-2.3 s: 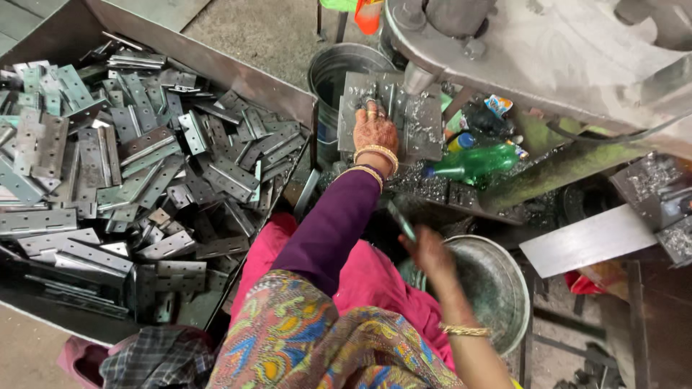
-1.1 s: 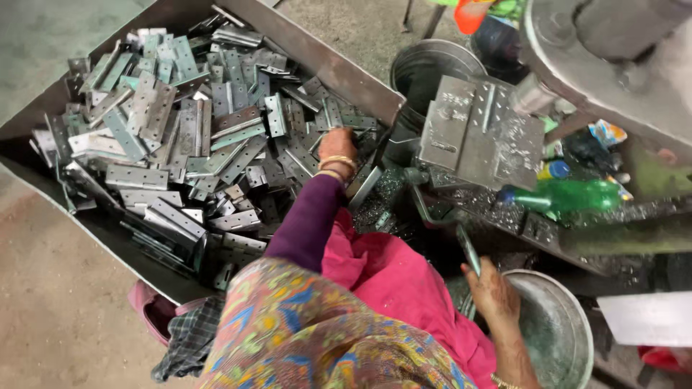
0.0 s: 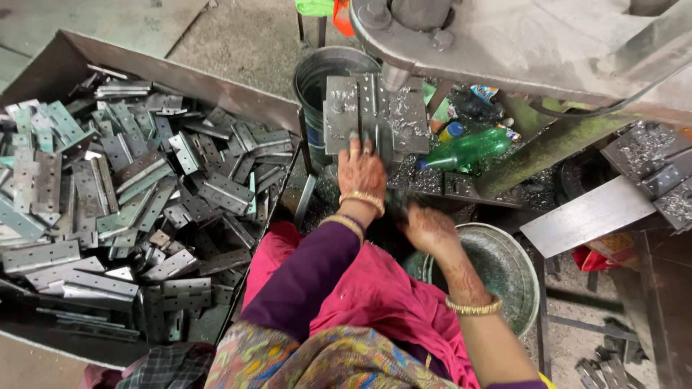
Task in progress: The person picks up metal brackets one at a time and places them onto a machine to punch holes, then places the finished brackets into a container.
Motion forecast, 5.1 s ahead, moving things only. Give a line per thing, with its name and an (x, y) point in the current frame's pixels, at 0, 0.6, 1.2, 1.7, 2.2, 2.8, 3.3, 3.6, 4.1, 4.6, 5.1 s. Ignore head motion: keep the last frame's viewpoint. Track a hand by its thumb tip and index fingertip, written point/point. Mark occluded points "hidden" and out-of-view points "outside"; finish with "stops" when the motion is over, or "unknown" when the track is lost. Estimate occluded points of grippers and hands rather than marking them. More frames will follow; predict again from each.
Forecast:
bent metal press lever: (398, 207) (396, 199) (396, 223) (396, 210) (393, 211) (396, 209) (402, 212) (404, 218) (403, 207) (397, 221) (404, 223)
metal hinge bracket: (371, 128) (370, 99) (372, 101) (369, 91) (372, 110) (382, 135) (375, 121) (375, 120) (371, 98) (368, 94) (377, 94)
left hand: (377, 173)/(371, 165) (377, 129)/(372, 124) (376, 129)/(372, 118) (373, 124)/(367, 113) (373, 154)/(363, 126) (376, 155)/(369, 153) (380, 147)/(374, 146) (377, 148)/(372, 144) (377, 127)/(371, 124) (379, 126)/(372, 119) (357, 134)/(353, 113)
right hand: (399, 226)/(415, 213) (405, 209)/(422, 224) (389, 235)/(409, 235) (396, 228)/(417, 230) (396, 232)/(411, 224) (395, 231)/(413, 218) (401, 232)/(418, 226) (404, 229)/(421, 229) (407, 232)/(423, 228) (401, 236)/(417, 235) (403, 242)/(415, 239)

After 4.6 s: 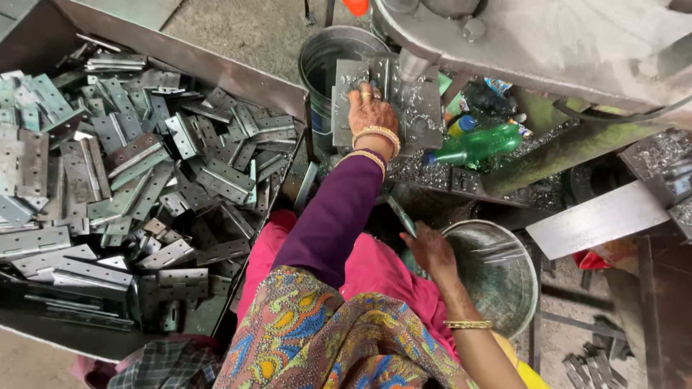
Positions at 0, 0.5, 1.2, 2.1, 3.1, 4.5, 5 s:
bent metal press lever: (400, 214) (407, 217) (401, 223) (366, 204) (395, 207) stops
metal hinge bracket: hidden hidden (259, 128) (241, 144) (371, 125) (381, 83) (373, 98)
left hand: (387, 115)/(380, 108) (364, 123)/(361, 100) (271, 136)/(274, 138) (248, 148)/(243, 139) (374, 149)/(370, 139) (376, 120)/(371, 109) (376, 124)/(369, 117)
right hand: (403, 229)/(420, 229) (405, 235)/(417, 233) (403, 246)/(416, 244) (367, 214)/(390, 189) (398, 230)/(412, 218) (394, 235)/(409, 234) (398, 223)/(414, 222)

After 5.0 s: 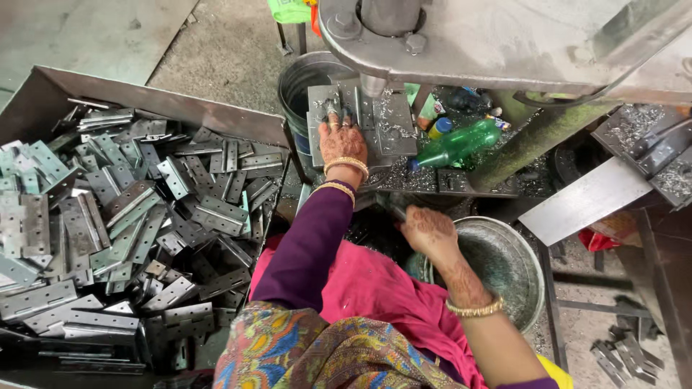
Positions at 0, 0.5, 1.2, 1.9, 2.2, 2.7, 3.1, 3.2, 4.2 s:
bent metal press lever: (394, 210) (392, 208) (389, 204) (403, 204) (399, 226) (398, 216) (397, 208) (404, 200) (391, 241)
metal hinge bracket: (353, 108) (358, 99) (366, 135) (357, 118) (358, 113) (354, 101) (345, 90) (349, 89) (352, 96)
left hand: (359, 132)/(352, 126) (352, 130)/(351, 119) (358, 166)/(354, 155) (368, 139)/(359, 131) (365, 140)/(364, 132) (360, 130)/(357, 128) (365, 114)/(358, 106) (365, 112)/(360, 105) (258, 181)/(259, 173)
right hand: (398, 224)/(413, 220) (394, 224)/(407, 217) (391, 212)/(406, 206) (409, 220)/(424, 216) (400, 235)/(415, 235) (407, 235)/(422, 230) (403, 225)/(419, 222) (409, 220)/(424, 216) (395, 259)/(407, 252)

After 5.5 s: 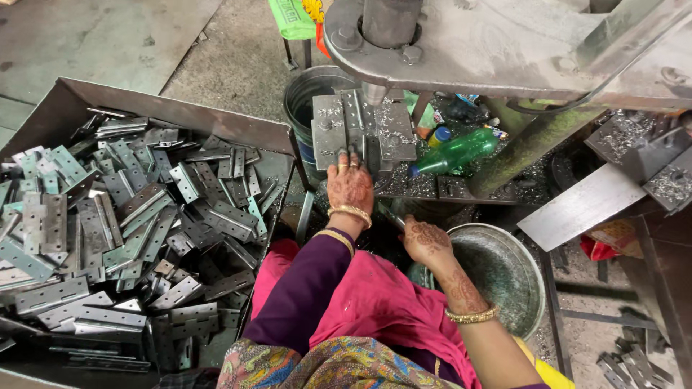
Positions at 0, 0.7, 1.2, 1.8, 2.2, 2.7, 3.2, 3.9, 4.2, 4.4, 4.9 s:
bent metal press lever: (391, 216) (389, 217) (387, 213) (391, 231) (394, 231) (387, 224) (384, 208) (394, 232) (397, 219) (394, 237) (391, 228)
metal hinge bracket: (359, 149) (351, 123) (348, 120) (356, 125) (357, 117) (353, 105) (367, 123) (357, 130) (352, 125) (356, 127) (349, 118)
left hand: (365, 174)/(362, 164) (364, 162)/(356, 154) (363, 162)/(354, 151) (355, 149)/(352, 147) (357, 141)/(354, 131) (359, 136)/(354, 127) (368, 152)/(370, 142) (364, 154)/(358, 146) (363, 153)/(359, 144) (363, 153)/(358, 146) (360, 149)/(356, 144)
right hand: (401, 235)/(412, 227) (396, 236)/(410, 232) (394, 231)/(407, 228) (391, 248)/(405, 243) (393, 247)/(408, 246) (393, 242)/(405, 235) (384, 220)/(400, 217) (395, 248)/(410, 244) (400, 240)/(417, 236) (396, 249)/(410, 247) (398, 246)/(413, 242)

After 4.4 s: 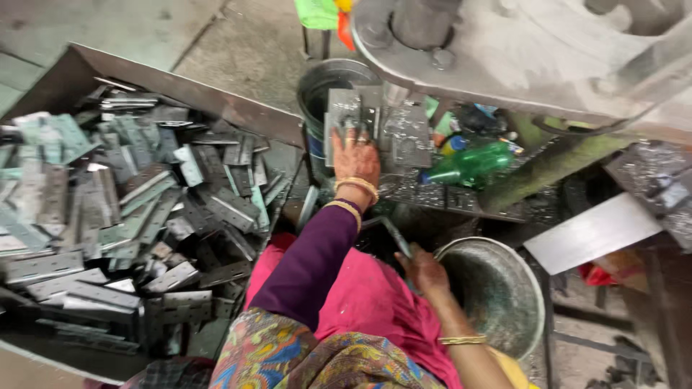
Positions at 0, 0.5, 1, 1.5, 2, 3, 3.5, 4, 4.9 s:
bent metal press lever: (396, 237) (394, 227) (405, 234) (395, 253) (390, 234) (403, 219) (410, 212) (397, 224) (392, 229)
metal hinge bracket: hidden hidden hidden (244, 169) (259, 174) (363, 177) (372, 145) (372, 124) (366, 120)
left hand: (373, 149)/(368, 141) (370, 144)/(366, 139) (345, 150)/(334, 132) (242, 178)/(239, 174) (264, 189)/(258, 178) (348, 184)/(349, 167) (372, 171)/(368, 163) (377, 156)/(371, 146) (366, 147)/(361, 135)
right hand: (397, 248)/(411, 247) (399, 246)/(415, 243) (403, 254)/(418, 253) (398, 273)/(409, 270) (387, 243)/(397, 219) (384, 188)/(398, 156) (420, 231)/(423, 228) (400, 244)/(416, 245) (390, 248)/(405, 245)

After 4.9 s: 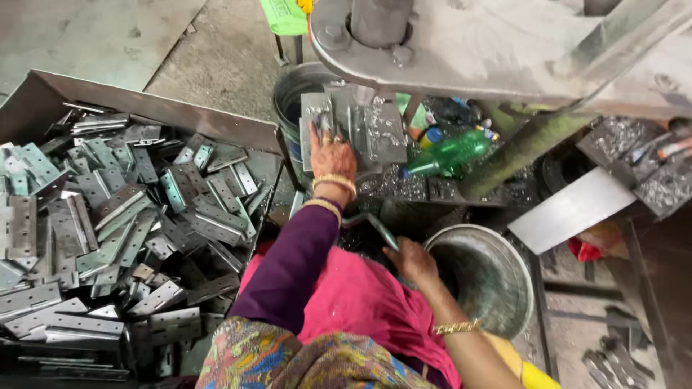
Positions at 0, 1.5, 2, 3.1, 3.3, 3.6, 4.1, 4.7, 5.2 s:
bent metal press lever: (382, 230) (380, 202) (375, 208) (376, 224) (379, 224) (377, 220) (382, 229) (396, 236) (388, 236)
metal hinge bracket: (346, 124) (352, 113) (353, 131) (338, 129) (344, 125) (333, 108) (345, 109) (353, 113) (353, 113)
left hand: (348, 151)/(343, 140) (360, 141)/(358, 133) (357, 152)/(347, 135) (346, 159)/(342, 148) (344, 151)/(343, 145) (335, 147)/(334, 137) (342, 135)/(340, 120) (335, 152)/(329, 131) (251, 191)/(237, 174)
right hand: (381, 249)/(396, 245) (378, 206)/(388, 203) (380, 211)/(394, 208) (378, 243)/(395, 241) (382, 248)/(397, 247) (378, 241)/(393, 237) (385, 243)/(399, 241) (395, 251)/(406, 249) (394, 253)/(406, 250)

